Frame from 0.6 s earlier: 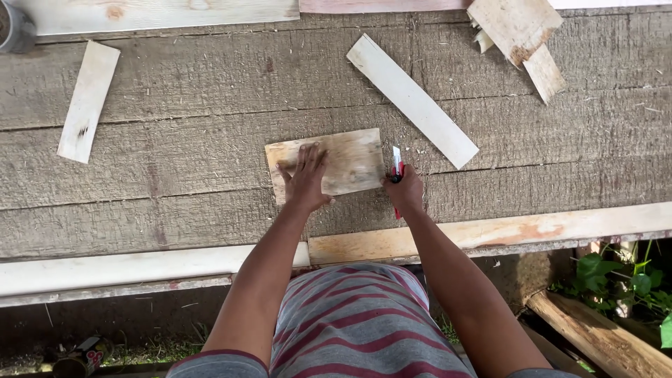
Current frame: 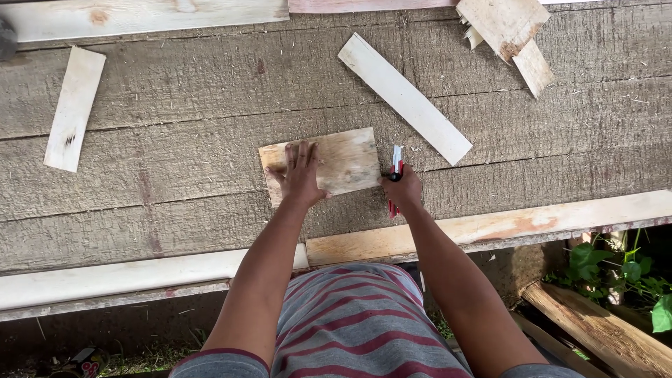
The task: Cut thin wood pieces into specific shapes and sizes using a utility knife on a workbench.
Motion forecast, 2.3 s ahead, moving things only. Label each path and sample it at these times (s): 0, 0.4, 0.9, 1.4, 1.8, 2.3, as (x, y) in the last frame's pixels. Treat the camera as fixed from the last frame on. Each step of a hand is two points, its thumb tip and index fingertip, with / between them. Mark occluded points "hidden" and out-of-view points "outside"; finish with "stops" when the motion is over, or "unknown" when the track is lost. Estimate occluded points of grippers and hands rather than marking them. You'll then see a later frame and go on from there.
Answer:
wide stained rectangular wood piece: (320, 166) (320, 168) (319, 167) (306, 190) (301, 209) (291, 210)
red utility knife: (396, 175) (395, 176) (393, 178) (379, 197) (371, 211) (355, 208)
left hand: (327, 195)/(316, 145) (328, 196)/(316, 146) (275, 179)/(267, 165) (248, 197)/(245, 184) (239, 219)/(236, 208) (230, 222)/(237, 219)
right hand: (380, 180)/(393, 176) (378, 180)/(394, 178) (380, 181)/(391, 179) (363, 204)/(377, 200) (358, 219)/(372, 214) (345, 217)/(356, 212)

